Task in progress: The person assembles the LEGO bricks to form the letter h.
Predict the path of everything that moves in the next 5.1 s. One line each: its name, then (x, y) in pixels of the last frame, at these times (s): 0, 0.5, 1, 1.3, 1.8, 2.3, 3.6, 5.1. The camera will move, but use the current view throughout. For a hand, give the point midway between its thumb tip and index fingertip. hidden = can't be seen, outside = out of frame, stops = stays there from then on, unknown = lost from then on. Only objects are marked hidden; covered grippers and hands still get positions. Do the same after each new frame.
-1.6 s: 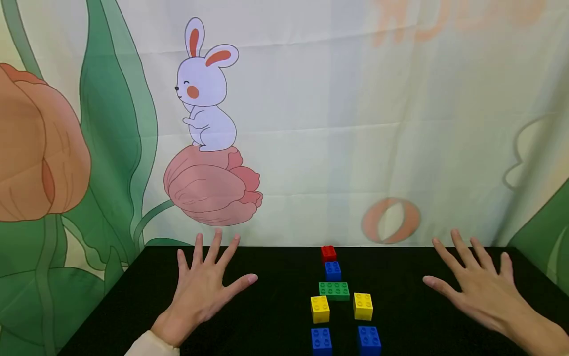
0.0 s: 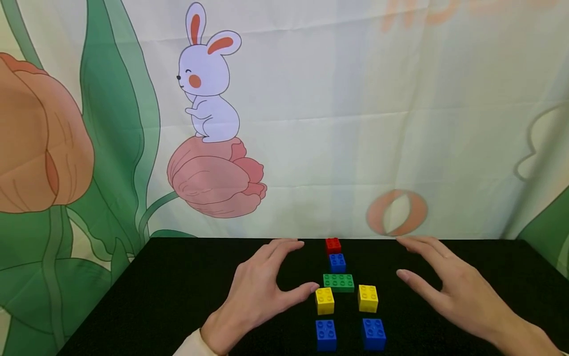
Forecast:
blue square LEGO brick: (373, 333) (373, 333) (373, 333) (373, 333) (373, 333) (373, 333) (373, 333) (361, 311)
left hand: (308, 257) (315, 271) (316, 281) (313, 288) (316, 301) (317, 307) (317, 316) (317, 316)
right hand: (388, 250) (383, 260) (378, 272) (376, 280) (373, 296) (370, 303) (370, 312) (359, 294)

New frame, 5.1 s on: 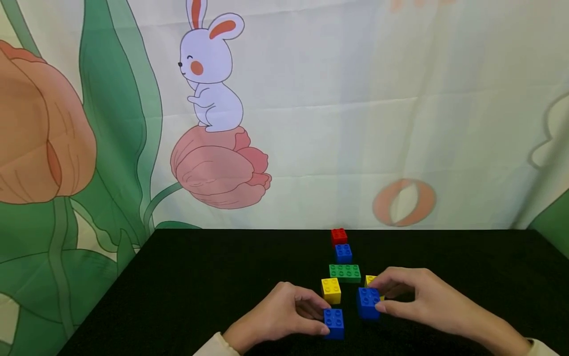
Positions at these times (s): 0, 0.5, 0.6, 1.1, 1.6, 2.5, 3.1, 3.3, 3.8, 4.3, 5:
blue square LEGO brick: (369, 303) (347, 296) (344, 294) (339, 298) (335, 308) (335, 310) stops
right hand: (366, 286) (347, 279) (344, 277) (341, 282) (335, 289) (334, 293) stops

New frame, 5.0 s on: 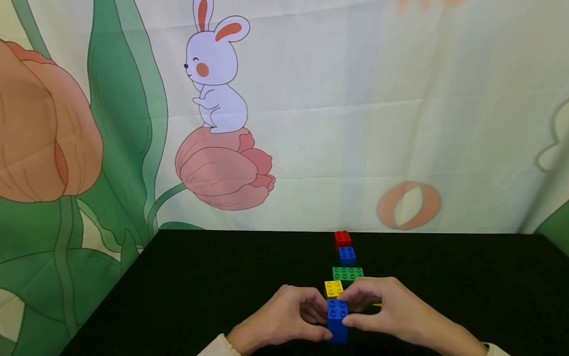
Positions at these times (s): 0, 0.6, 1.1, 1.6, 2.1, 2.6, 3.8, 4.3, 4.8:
blue square LEGO brick: (338, 335) (338, 336) (338, 336) (335, 329) (328, 315) (312, 292) (287, 268) (278, 263) (274, 261)
blue square LEGO brick: (338, 315) (337, 316) (337, 316) (334, 309) (326, 294) (309, 271) (284, 252) (276, 246) (271, 244)
left hand: (326, 310) (327, 310) (327, 310) (325, 305) (318, 293) (304, 275) (281, 255) (274, 250) (270, 246)
right hand: (338, 297) (337, 297) (338, 295) (345, 288) (356, 272) (367, 265) (374, 278) stops

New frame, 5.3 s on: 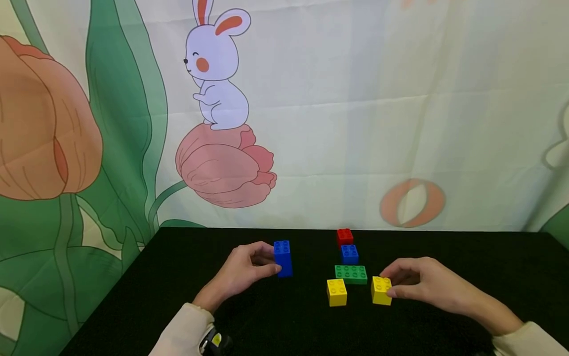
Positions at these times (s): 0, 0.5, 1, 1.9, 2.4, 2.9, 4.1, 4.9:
blue square LEGO brick: (284, 269) (287, 281) (287, 282) (289, 278) stops
blue square LEGO brick: (282, 252) (286, 264) stops
left hand: (279, 254) (282, 264) (282, 265) (279, 249) (301, 243) (337, 267) (332, 279) (335, 275)

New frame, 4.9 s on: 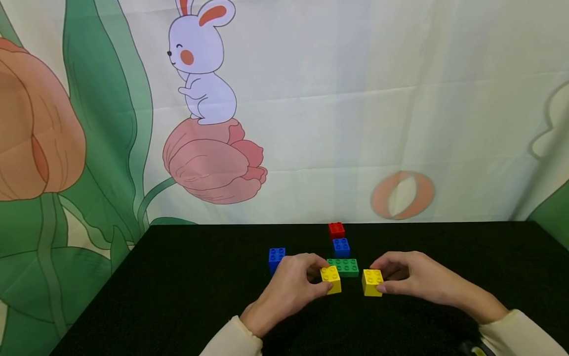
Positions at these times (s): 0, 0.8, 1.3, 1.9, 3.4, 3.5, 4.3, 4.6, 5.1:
yellow square LEGO brick: (331, 280) (337, 269) (354, 258) (372, 262) (375, 268) stops
left hand: (326, 269) (333, 259) (349, 248) (365, 253) (369, 258) stops

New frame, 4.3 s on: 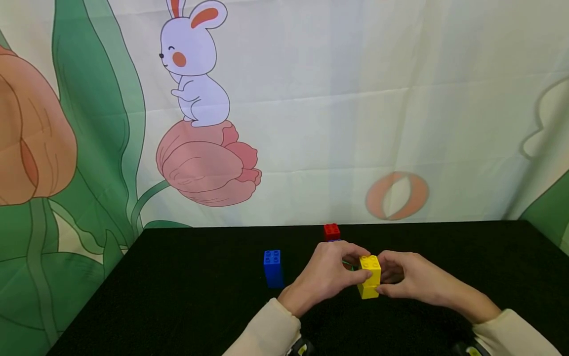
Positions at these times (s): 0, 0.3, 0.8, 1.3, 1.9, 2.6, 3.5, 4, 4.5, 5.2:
left hand: (363, 260) (363, 260) (364, 259) (363, 259) (363, 262) (363, 262) (360, 251) (337, 238) (292, 232) (272, 252)

